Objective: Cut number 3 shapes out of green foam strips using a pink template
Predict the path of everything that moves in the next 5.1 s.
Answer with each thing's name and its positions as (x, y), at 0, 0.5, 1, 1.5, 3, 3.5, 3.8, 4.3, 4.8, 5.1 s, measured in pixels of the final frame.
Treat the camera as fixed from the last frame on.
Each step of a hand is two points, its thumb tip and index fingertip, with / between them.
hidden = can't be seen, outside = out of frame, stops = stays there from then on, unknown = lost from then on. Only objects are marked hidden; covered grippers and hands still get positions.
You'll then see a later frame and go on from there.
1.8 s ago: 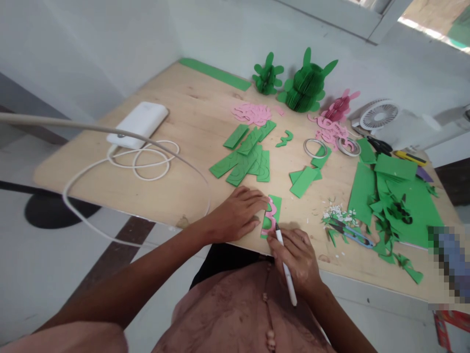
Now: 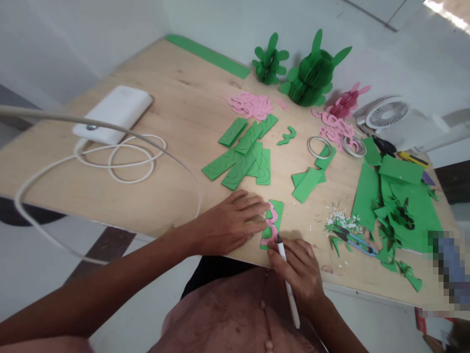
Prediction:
left hand: (254, 233)/(268, 229) (254, 233)/(269, 229) (255, 235)/(268, 229) (262, 234)/(273, 222) (264, 239)/(272, 225) (264, 241)/(271, 224) (263, 241)/(271, 224) (261, 231)/(271, 224) (264, 242)/(272, 227) (265, 243)/(276, 224)

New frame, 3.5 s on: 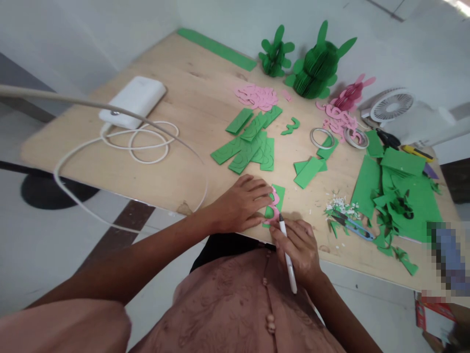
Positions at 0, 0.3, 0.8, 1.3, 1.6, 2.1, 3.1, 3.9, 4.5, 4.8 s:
white pen: (288, 254) (286, 255) (286, 254) (286, 256) (286, 256) (287, 256) (296, 214) (293, 218) (307, 210) (302, 199)
right hand: (278, 239)/(267, 231) (276, 240)/(266, 233) (276, 240)/(266, 232) (277, 238)/(264, 230) (278, 239)/(265, 232) (278, 239)/(265, 229) (283, 200)/(276, 185) (281, 203)/(273, 189) (291, 193)/(281, 183) (286, 188)/(285, 183)

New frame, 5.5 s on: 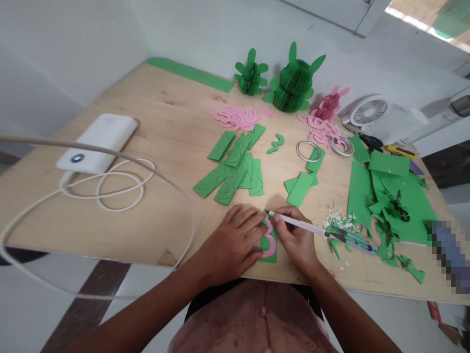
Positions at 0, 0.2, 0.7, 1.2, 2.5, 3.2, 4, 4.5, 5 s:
white pen: (297, 223) (297, 222) (296, 223) (296, 224) (297, 224) (297, 226) (300, 231) stops
right hand: (275, 215)/(274, 218) (275, 216)/(274, 218) (274, 216)/(273, 218) (275, 217)/(273, 219) (275, 217)/(273, 218) (275, 219)/(273, 220) (278, 222)/(276, 224) stops

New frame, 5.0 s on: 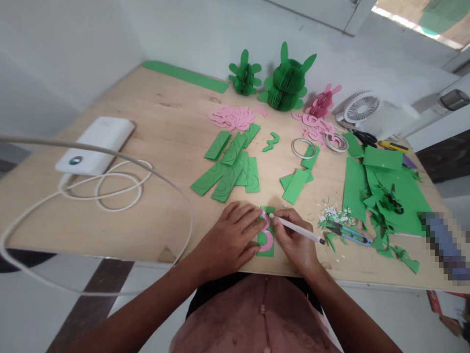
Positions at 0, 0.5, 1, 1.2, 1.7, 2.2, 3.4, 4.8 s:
white pen: (296, 227) (296, 230) (296, 231) (297, 232) (299, 235) (301, 240) (301, 241) (301, 248)
right hand: (275, 219)/(273, 221) (275, 221)/(273, 223) (276, 222)/(273, 224) (277, 222)/(274, 224) (277, 224)/(275, 226) (280, 229)/(278, 230) (280, 231)/(278, 232) (280, 235)/(277, 237)

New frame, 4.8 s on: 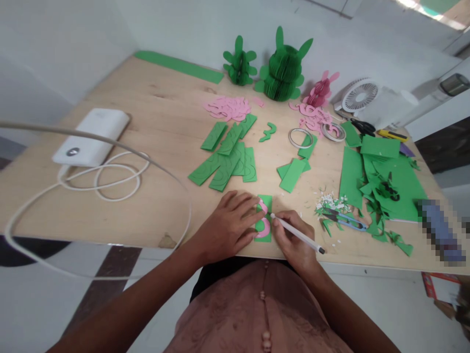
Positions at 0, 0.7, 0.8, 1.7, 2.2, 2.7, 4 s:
white pen: (297, 232) (296, 234) (297, 234) (295, 234) (296, 233) (299, 235) (302, 243)
right hand: (276, 221)/(273, 223) (276, 222)/(273, 224) (276, 223)/(272, 224) (274, 224)/(271, 226) (275, 223)/(271, 225) (276, 225)/(275, 228) (280, 232)/(278, 233)

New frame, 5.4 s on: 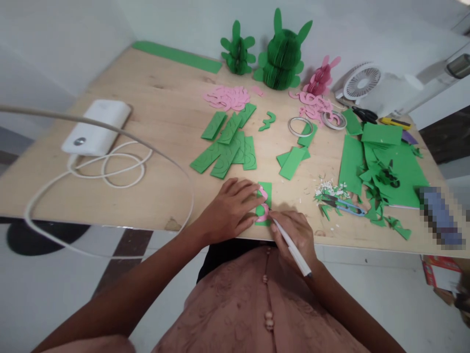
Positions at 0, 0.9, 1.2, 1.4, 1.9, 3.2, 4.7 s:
right hand: (275, 225)/(265, 215) (271, 230)/(268, 227) (270, 228)/(265, 229) (268, 228)/(264, 229) (267, 229)/(263, 230) (267, 229)/(264, 231) (274, 228)/(270, 232)

